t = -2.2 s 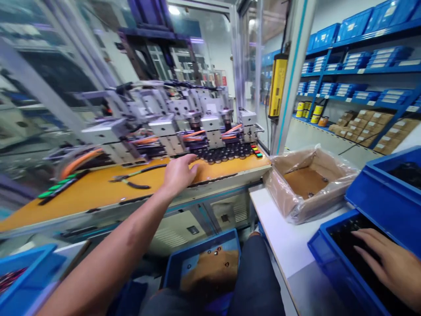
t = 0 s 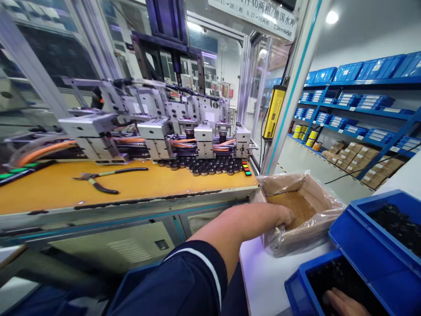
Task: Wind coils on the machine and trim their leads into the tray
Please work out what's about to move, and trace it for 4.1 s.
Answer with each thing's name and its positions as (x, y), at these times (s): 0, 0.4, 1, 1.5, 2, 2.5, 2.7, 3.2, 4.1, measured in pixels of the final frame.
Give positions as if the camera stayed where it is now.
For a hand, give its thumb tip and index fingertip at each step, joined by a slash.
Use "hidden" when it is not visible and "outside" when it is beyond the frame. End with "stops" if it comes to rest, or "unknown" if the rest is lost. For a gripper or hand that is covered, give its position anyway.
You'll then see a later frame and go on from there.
metal stator core ring: hidden hidden (299, 217) (245, 312) outside outside outside outside outside

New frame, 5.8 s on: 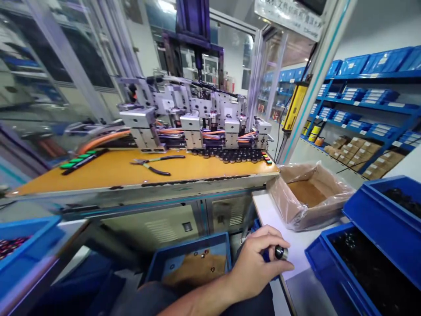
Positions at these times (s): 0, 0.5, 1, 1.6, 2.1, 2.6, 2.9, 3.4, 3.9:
metal stator core ring: (283, 254) (285, 252) (291, 254) (310, 272) (308, 280) (316, 278) (315, 280) (316, 275) (315, 279)
black plastic end cap: (278, 252) (281, 252) (287, 254) hidden hidden hidden hidden hidden hidden
black plastic end cap: hidden hidden (339, 252) (319, 276) (316, 284) (316, 270) (314, 273) (316, 267) hidden
left hand: (300, 273)/(291, 251) (301, 274)/(293, 252) (305, 280)/(299, 251) (322, 300)/(318, 265) (321, 311)/(317, 270) (325, 304)/(322, 267) (316, 292)/(320, 274) (307, 268)/(313, 259) (307, 281)/(318, 272)

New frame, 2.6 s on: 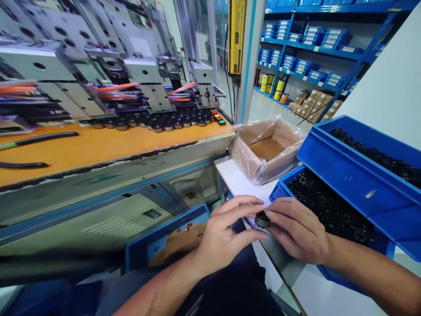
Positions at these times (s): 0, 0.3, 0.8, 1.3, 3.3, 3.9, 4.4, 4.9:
metal stator core ring: hidden hidden hidden hidden hidden (283, 135) (217, 191) (216, 209)
left hand: (270, 238)/(266, 211) (263, 232)/(265, 218) (254, 216)/(263, 205) (257, 225)/(264, 215) unknown

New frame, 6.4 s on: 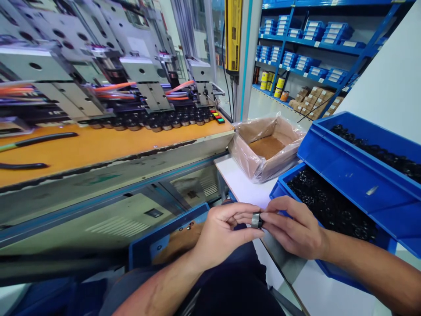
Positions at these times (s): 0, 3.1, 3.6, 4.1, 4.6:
metal stator core ring: (255, 220) (227, 211) (227, 212) (236, 210) (261, 221)
black plastic end cap: (261, 221) (223, 212) (223, 213) (232, 211) hidden
left hand: (264, 238)/(261, 211) (238, 228)/(237, 207) (238, 226)/(237, 207) (245, 224)/(245, 204) (270, 240)/(270, 215)

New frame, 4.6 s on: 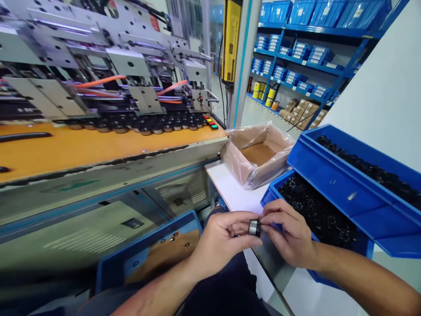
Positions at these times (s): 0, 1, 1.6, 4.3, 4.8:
metal stator core ring: hidden hidden hidden (271, 146) (229, 195)
left hand: (262, 245)/(262, 221) (269, 248)/(261, 220) (263, 239)/(261, 214) (273, 152)/(273, 144) (233, 205)/(234, 187)
right hand: (267, 226)/(261, 225) (265, 239)/(260, 229) (268, 231)/(261, 224) unknown

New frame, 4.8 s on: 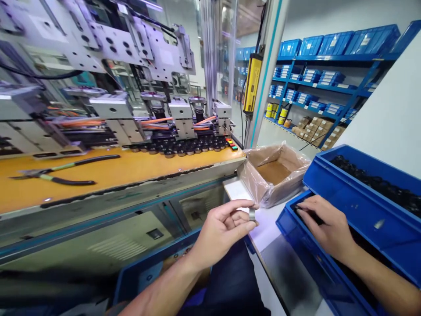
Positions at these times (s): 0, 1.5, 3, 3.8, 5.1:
metal stator core ring: (252, 214) (271, 248) (250, 233) (268, 248) (277, 250)
black plastic end cap: (297, 208) (273, 242) (246, 233) hidden hidden
black plastic end cap: hidden hidden (329, 195) (275, 249) (277, 241)
left hand: (256, 225)/(256, 207) (282, 267)/(273, 234) (260, 251)/(257, 228) (276, 268)/(273, 241) (271, 247)/(276, 232)
right hand: (302, 215)/(297, 212) (284, 258)/(276, 246) (334, 205)/(327, 200) (280, 254)/(275, 244) (283, 256)/(279, 243)

